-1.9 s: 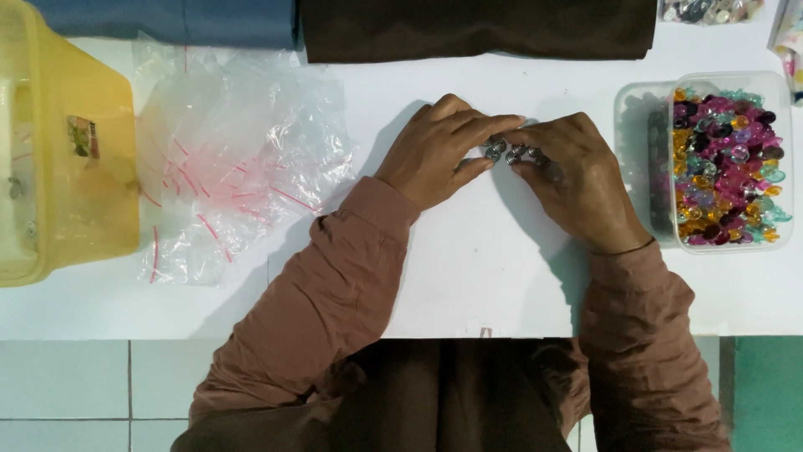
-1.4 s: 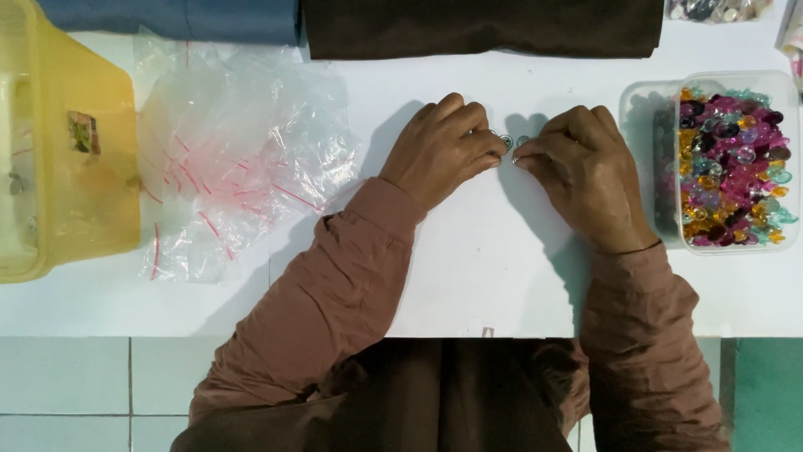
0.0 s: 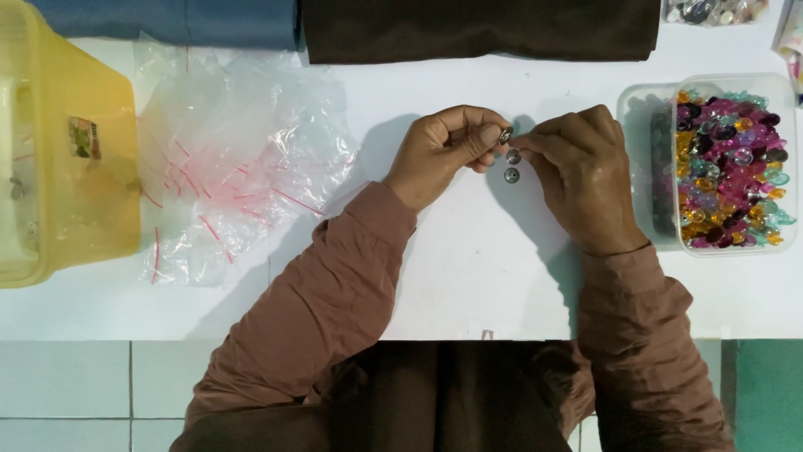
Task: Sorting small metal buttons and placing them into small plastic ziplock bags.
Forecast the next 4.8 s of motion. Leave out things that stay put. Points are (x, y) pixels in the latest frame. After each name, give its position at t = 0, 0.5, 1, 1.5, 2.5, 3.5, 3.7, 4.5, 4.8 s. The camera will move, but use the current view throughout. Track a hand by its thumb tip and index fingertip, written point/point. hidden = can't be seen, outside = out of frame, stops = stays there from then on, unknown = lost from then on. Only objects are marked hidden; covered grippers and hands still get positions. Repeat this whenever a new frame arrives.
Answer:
small silver metal button: (506, 134) (509, 142) (517, 169) (516, 175) (516, 173) (512, 165) (513, 166) (487, 157) (484, 144)
small silver metal button: (513, 157) (513, 157) (548, 168) (551, 168) (536, 173) (532, 172) (533, 172) (527, 156) (524, 150)
left hand: (495, 129)/(503, 128) (499, 134)/(508, 132) (507, 164)/(519, 159) (506, 169)/(518, 164) (506, 169)/(519, 163) (502, 164)/(515, 158) (502, 163)/(516, 159) (491, 148)/(486, 150) (488, 151)/(493, 139)
right hand: (524, 141)/(518, 143) (518, 148)/(520, 146) (559, 167)/(548, 159) (560, 163)/(547, 160) (552, 169)/(538, 162) (542, 176)/(529, 160) (543, 177)/(528, 161) (521, 152)/(518, 152) (537, 144)/(530, 140)

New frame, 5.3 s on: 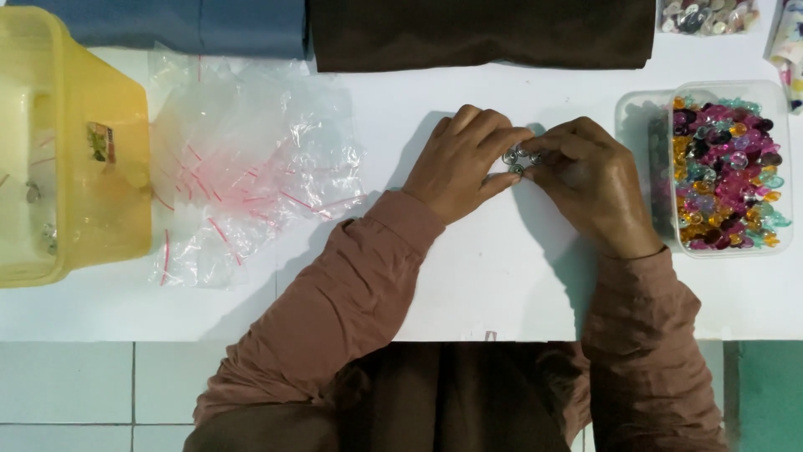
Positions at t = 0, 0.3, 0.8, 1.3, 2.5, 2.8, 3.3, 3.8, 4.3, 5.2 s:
small silver metal button: (486, 146) (486, 145) (487, 143) (489, 149) (527, 154) (526, 159) (527, 161) (516, 145) stops
small silver metal button: (513, 154) (515, 153) (517, 151) (517, 151) (536, 165) (527, 197) (513, 244) (513, 248) (518, 215) (527, 147)
left hand: (513, 177)/(529, 135) (507, 163)/(507, 158) (498, 165)/(508, 131) (494, 164)/(498, 142) (519, 169)/(530, 142) (526, 173)/(527, 141) (528, 170)/(526, 149) (509, 149)/(507, 139) (507, 143)/(505, 133) (521, 160)/(522, 137)
right hand: (528, 168)/(528, 149) (535, 164)/(531, 155) (525, 175)/(525, 144) (527, 173)/(533, 141) (547, 167)/(545, 148) (532, 168)/(538, 146) (529, 167)/(538, 149) (522, 250)/(515, 230) (498, 239)/(495, 235) (531, 148)/(537, 133)

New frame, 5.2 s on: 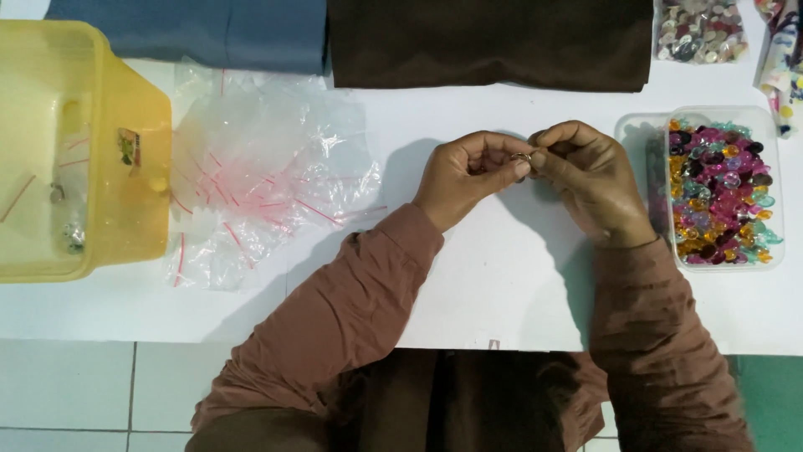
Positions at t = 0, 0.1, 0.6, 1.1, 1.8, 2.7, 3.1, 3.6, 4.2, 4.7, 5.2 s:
small silver metal button: (521, 158) (518, 157) (514, 155) (514, 153) (515, 155) (497, 157) (502, 158) (504, 160) (517, 154) (509, 145) (508, 143)
left hand: (526, 168)/(527, 147) (522, 168)/(523, 146) (515, 167)/(523, 147) (508, 160)/(522, 135) (508, 171)/(518, 142) (489, 158)/(500, 153) (498, 160)/(502, 154) (496, 157)/(496, 160) (516, 155)/(517, 155) (509, 149)/(522, 136) (509, 151)/(520, 132)
right hand: (535, 158)/(540, 144) (532, 160)/(537, 146) (532, 165)/(541, 146) (531, 161)/(544, 140) (531, 158)/(537, 145) (551, 153)/(545, 142) (528, 157)/(530, 150) (527, 156)/(530, 152) (533, 153)/(541, 148) (537, 147)/(535, 133) (533, 153)/(536, 134)

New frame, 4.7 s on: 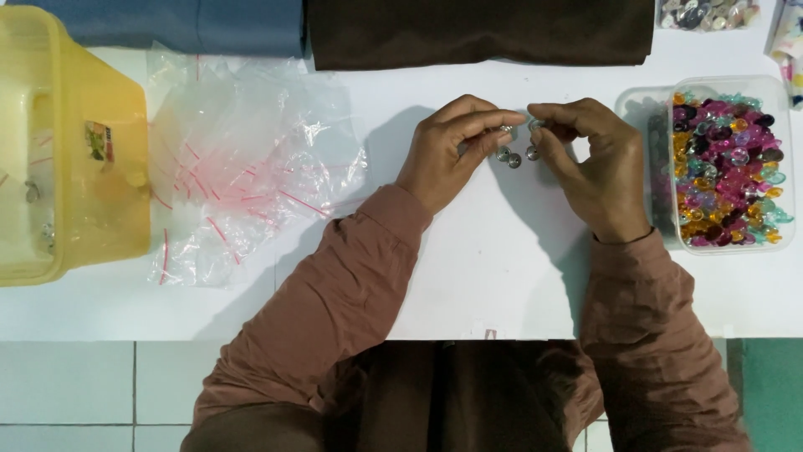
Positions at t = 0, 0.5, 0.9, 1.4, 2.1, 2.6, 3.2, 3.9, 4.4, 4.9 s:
small silver metal button: (506, 128) (504, 126) (507, 129) (511, 131) (513, 133) (488, 144) (490, 143) hidden hidden hidden
small silver metal button: (534, 124) (535, 130) (531, 129) (532, 127) (527, 133) (528, 128) (512, 147) stops
left hand: (506, 133)/(520, 119) (505, 135)/(518, 114) (510, 139)/(518, 124) (508, 141)/(517, 118) (505, 147)/(520, 119) (486, 127)/(501, 117) (485, 136)/(501, 134) (501, 155)/(497, 156) (509, 147)/(505, 146) (508, 159)/(509, 143)
right hand: (537, 130)/(534, 114) (532, 136)/(535, 116) (534, 131)/(529, 119) (534, 131)/(537, 131) (531, 131)/(531, 145) (539, 127)/(544, 130) (537, 132)/(534, 133) (542, 149)/(536, 138) (545, 143)/(546, 127) (525, 147)/(528, 142)

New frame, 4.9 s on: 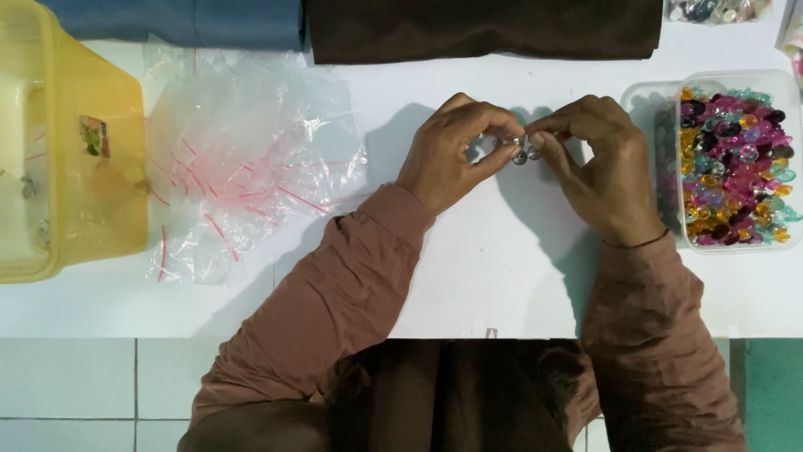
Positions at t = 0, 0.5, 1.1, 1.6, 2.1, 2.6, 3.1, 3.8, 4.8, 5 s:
small silver metal button: (519, 157) (519, 157) (519, 157) (519, 157) (519, 157) (516, 163) (511, 170) (508, 111) (525, 135) (519, 135)
left hand: (512, 152)/(514, 136) (523, 154)/(529, 143) (521, 164)/(525, 137) (521, 161)/(524, 159) (506, 154)/(511, 141) (515, 171)/(522, 158) (513, 171)/(502, 170) (501, 118)/(500, 108) (520, 141)/(519, 120) (517, 138)/(520, 122)
right hand: (530, 140)/(533, 135) (521, 147)/(527, 147) (525, 152)/(533, 149) (546, 136)/(548, 132) (544, 163)/(543, 148) (553, 147)/(554, 136) (549, 158)/(543, 134) (532, 148)/(533, 127) (535, 132)/(527, 129) (555, 117)/(540, 114)

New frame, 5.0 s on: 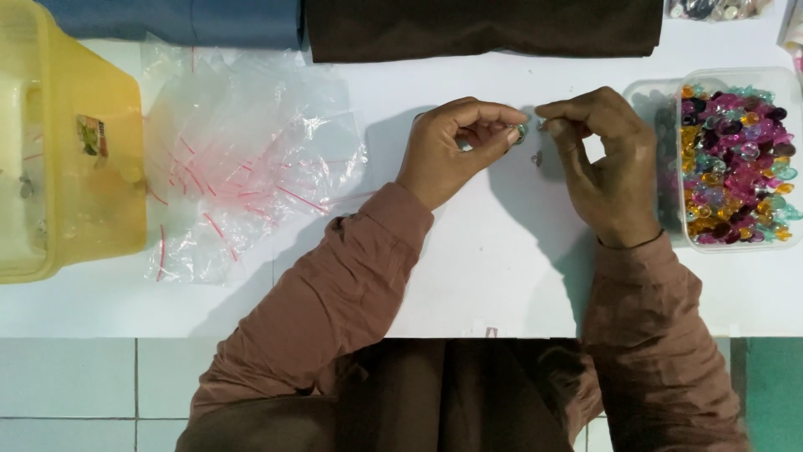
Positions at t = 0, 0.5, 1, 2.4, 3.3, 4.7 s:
small silver metal button: (518, 133) (511, 145) (512, 155) (512, 155) (511, 159) hidden
small silver metal button: (514, 139) (514, 139) (514, 139) (522, 145) (525, 153) hidden
left hand: (516, 136)/(519, 120) (508, 151)/(524, 140) (495, 134)/(506, 127) (481, 137)/(515, 128) (496, 160)/(528, 125) (525, 152)/(525, 140)
right hand: (554, 114)/(540, 111) (546, 137)/(544, 117) (534, 140)/(523, 133) (541, 156)/(529, 135) (526, 174)/(521, 148) (531, 151)/(531, 143)

